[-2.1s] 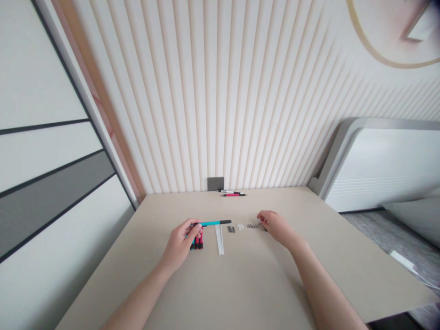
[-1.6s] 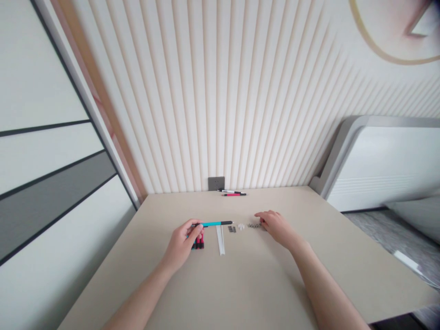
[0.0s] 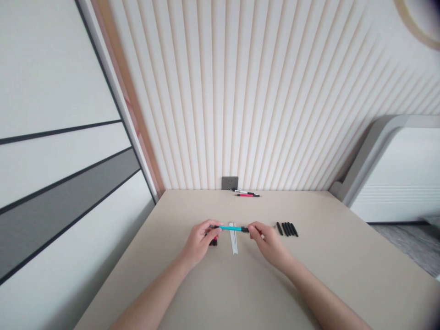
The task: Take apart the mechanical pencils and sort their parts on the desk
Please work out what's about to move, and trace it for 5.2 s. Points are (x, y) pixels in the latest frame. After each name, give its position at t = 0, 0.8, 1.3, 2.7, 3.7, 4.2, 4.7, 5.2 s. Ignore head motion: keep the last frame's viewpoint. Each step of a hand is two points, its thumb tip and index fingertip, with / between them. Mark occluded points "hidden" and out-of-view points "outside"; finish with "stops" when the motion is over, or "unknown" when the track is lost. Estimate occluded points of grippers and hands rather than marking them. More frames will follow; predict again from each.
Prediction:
teal pencil barrel: (228, 228) (228, 228) (230, 230) (229, 229) (229, 228) (227, 225) (225, 225) (220, 219)
black pencil grip: (246, 229) (248, 231) (248, 230) (250, 230) (250, 230) (252, 225) (255, 234) hidden
left hand: (220, 229)/(222, 228) (218, 229)/(222, 226) (219, 232)/(224, 234) (218, 230)/(224, 227) (217, 230)/(223, 226) (217, 227)/(221, 224) (215, 225)/(219, 223) (211, 221)/(214, 219)
right hand: (250, 226)/(249, 238) (252, 225)/(249, 243) (251, 227)/(256, 243) (248, 233)/(247, 232) (248, 233)/(246, 232) (251, 228)/(249, 225) (248, 234)/(244, 234) (256, 235)/(256, 241)

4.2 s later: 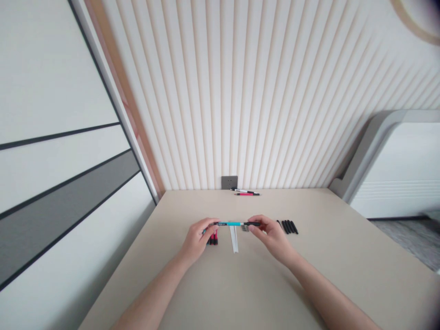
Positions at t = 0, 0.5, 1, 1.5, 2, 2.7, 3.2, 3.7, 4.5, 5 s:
teal pencil barrel: (227, 224) (225, 224) (220, 218) (224, 220) (232, 233) (224, 227) (194, 217) (196, 225) (199, 226) (200, 230)
black pencil grip: (252, 224) (255, 232) hidden hidden hidden (269, 246) stops
thin white refill tube: (242, 224) (243, 228) (244, 228) (251, 244) hidden hidden hidden hidden hidden hidden
left hand: (217, 226)/(221, 223) (215, 225)/(219, 222) (211, 220)/(214, 218) (213, 223)/(217, 220) (222, 233)/(224, 231) (215, 225)/(217, 223) (191, 219)/(195, 216) (193, 230)/(194, 232) (197, 249)/(204, 235) (200, 245)/(205, 234)
right hand: (251, 227)/(249, 223) (248, 233)/(244, 233) (256, 234)/(256, 239) (261, 245)/(260, 247) (240, 242)/(237, 239) (237, 250)/(235, 250) (242, 246)/(237, 250) (245, 247)/(234, 248) (242, 246)/(241, 250) (243, 247)/(240, 246)

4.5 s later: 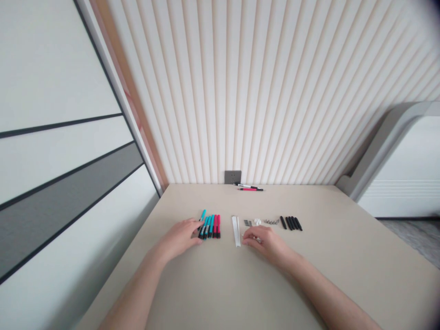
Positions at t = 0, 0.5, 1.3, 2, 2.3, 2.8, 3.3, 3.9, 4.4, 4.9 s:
left hand: (200, 242)/(206, 228) (202, 238)/(207, 228) (201, 234)/(206, 226) (222, 229)/(228, 227) (226, 234)/(231, 236) (225, 235)/(230, 236) stops
right hand: (245, 241)/(243, 244) (245, 241)/(243, 241) (260, 219)/(259, 222) (264, 224)/(263, 223) (263, 226)/(260, 225) (261, 225)/(260, 225) (261, 226)/(262, 229) (262, 223)/(260, 226) stops

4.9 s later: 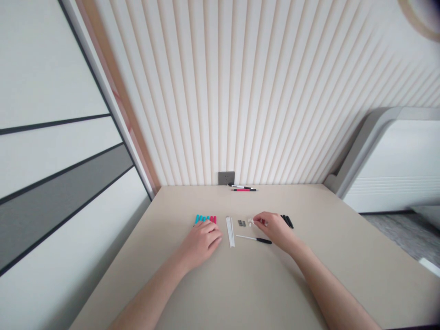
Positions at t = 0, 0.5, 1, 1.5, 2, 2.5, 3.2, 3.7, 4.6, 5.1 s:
black pencil grip: (263, 240) (263, 240) (263, 240) (263, 240) (263, 240) (263, 240) (242, 239) (227, 238) (217, 231) (229, 247)
thin white refill tube: (247, 237) (247, 237) (247, 237) (247, 237) (247, 237) (247, 237) (243, 228) (237, 228) (248, 211) (235, 237)
left hand: (220, 238)/(222, 241) (220, 239)/(222, 241) (220, 239)/(223, 241) (221, 240)/(223, 242) (221, 240)/(223, 242) (221, 240)/(223, 242) (220, 240)/(224, 241) (232, 247)/(236, 231) (221, 233)/(225, 227) (231, 250)/(233, 248)
right hand: (256, 221)/(254, 224) (257, 225)/(253, 226) (257, 225)/(252, 225) (256, 225)/(251, 223) (251, 224)/(247, 223) (252, 223)/(248, 223) (253, 231)/(252, 235) (233, 235)/(232, 238) (249, 218)/(248, 216) (240, 232)/(236, 234)

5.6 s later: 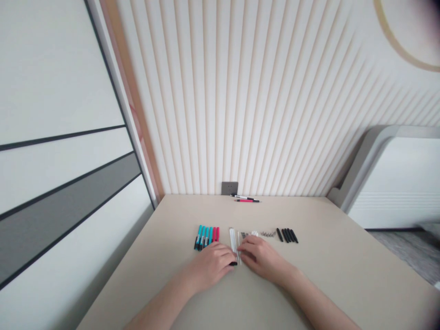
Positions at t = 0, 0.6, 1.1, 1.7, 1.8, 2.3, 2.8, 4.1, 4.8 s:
black pencil grip: (232, 264) (233, 264) (233, 264) (233, 260) (232, 260) (232, 258) (233, 248) (248, 241) (239, 258)
left hand: (235, 269)/(237, 267) (235, 268)/(239, 267) (236, 267)/(239, 267) (234, 264)/(238, 264) (234, 264)/(237, 263) (233, 261)/(238, 260) (235, 253)/(238, 249) (231, 249)/(233, 252) (235, 256)/(234, 263)
right hand: (244, 254)/(238, 253) (243, 253)/(235, 249) (242, 251)/(234, 247) (243, 252)/(234, 247) (243, 252)/(234, 247) (242, 253)/(234, 242) (239, 256)/(235, 254) (254, 240)/(248, 240) (242, 254)/(237, 252)

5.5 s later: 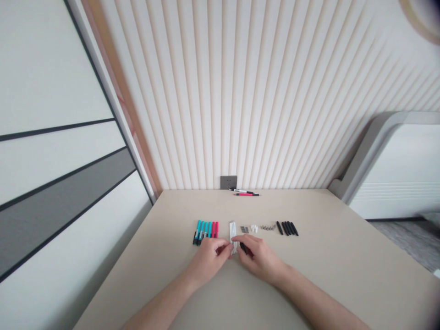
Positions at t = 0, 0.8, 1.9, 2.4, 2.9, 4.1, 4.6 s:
black pencil grip: (246, 248) (244, 246) (255, 232) (246, 230) (246, 231) (246, 232) (257, 215)
small metal spring: (232, 245) (233, 245) (241, 228) (240, 228) (238, 228) hidden (240, 230)
left hand: (232, 246)/(230, 260) (235, 246)/(234, 262) (232, 251)/(242, 247) (235, 253)/(242, 254) (235, 253)/(241, 254) stops
right hand: (241, 250)/(232, 243) (237, 250)/(234, 243) (250, 232)/(246, 227) (244, 232)/(242, 230) (244, 232)/(240, 228) (244, 231)/(245, 234) (254, 216)/(254, 213)

